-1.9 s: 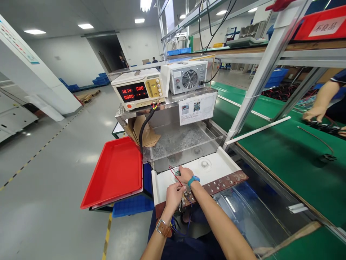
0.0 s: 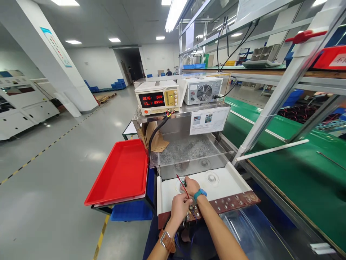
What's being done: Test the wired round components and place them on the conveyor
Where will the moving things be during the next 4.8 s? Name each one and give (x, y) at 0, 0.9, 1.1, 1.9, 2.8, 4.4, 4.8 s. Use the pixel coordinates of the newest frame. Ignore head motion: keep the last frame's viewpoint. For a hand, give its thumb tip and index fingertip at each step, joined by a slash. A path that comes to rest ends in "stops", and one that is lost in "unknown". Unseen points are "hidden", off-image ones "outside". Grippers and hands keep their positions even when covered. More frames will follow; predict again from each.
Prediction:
round component with red and black wires: (184, 183) (184, 184) (183, 184) (184, 184) (183, 181) (342, 180) (342, 180)
right hand: (183, 187)/(185, 182) (183, 187)/(185, 183) (183, 187)/(185, 183) (183, 187)/(185, 183) (183, 185)/(184, 180) outside outside

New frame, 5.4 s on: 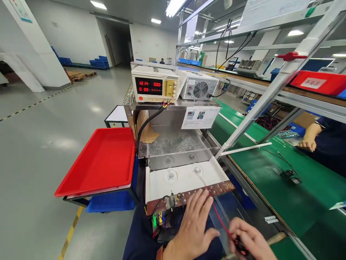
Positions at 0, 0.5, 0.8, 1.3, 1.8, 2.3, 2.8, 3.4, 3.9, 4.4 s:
round component with red and black wires: hidden (188, 196) (184, 189) (172, 172) (170, 173) (174, 173) stops
left hand: (210, 229)/(211, 198) (173, 215)/(173, 229) (176, 219)/(177, 233) (181, 223)/(183, 229) (184, 224)/(182, 232) (180, 186)/(180, 190) (184, 185)/(181, 187) (180, 187)/(178, 193) stops

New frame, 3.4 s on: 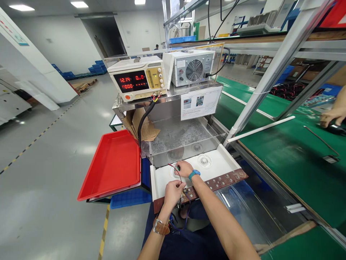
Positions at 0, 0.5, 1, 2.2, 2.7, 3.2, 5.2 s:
round component with red and black wires: (178, 168) (178, 168) (177, 168) (178, 168) (178, 168) (178, 167) (173, 173)

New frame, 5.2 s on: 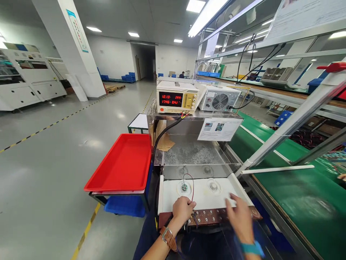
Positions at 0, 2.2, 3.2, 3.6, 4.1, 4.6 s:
round component with red and black wires: hidden outside (187, 184) stops
left hand: (194, 202)/(192, 208) (243, 219)/(237, 207) (188, 226)/(186, 235) (198, 199)/(193, 205) (202, 198)/(197, 197) (197, 201)/(193, 204)

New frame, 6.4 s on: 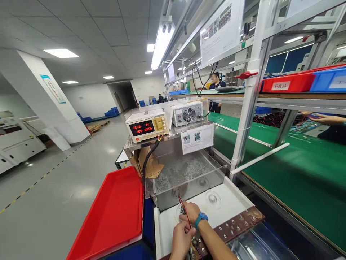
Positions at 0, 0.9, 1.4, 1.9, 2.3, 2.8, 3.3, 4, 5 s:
round component with red and black wires: (183, 210) (311, 183) (339, 177) (339, 177) (339, 177) (339, 177) (339, 177) (339, 177) hidden
round component with red and black wires: hidden hidden hidden outside (190, 205) (180, 209) stops
right hand: (182, 216)/(184, 209) (308, 181)/(315, 186) outside outside (190, 210)/(187, 202) (179, 218)/(185, 208) (180, 216)/(185, 208) (181, 216)/(185, 207) (181, 217)/(183, 209)

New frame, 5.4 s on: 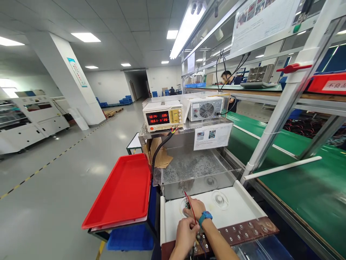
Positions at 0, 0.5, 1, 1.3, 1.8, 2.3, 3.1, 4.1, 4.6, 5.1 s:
round component with red and black wires: (188, 204) (188, 204) (189, 205) (188, 204) (188, 204) (188, 204) (189, 204) (190, 204) (220, 196) hidden
left hand: (196, 227)/(199, 229) (196, 226)/(198, 229) (198, 226)/(199, 229) (198, 226)/(199, 230) (198, 226)/(200, 229) (198, 226)/(200, 228) (198, 226)/(199, 230) (198, 226)/(200, 229) (195, 218)/(197, 217) unknown
right hand: (187, 210)/(188, 202) (187, 209)/(188, 202) (186, 209)/(189, 202) (186, 209)/(190, 202) (186, 209)/(190, 202) (186, 209)/(190, 202) (186, 209)/(190, 202) (186, 208)/(191, 203) (217, 196)/(221, 196) (300, 244)/(306, 243)

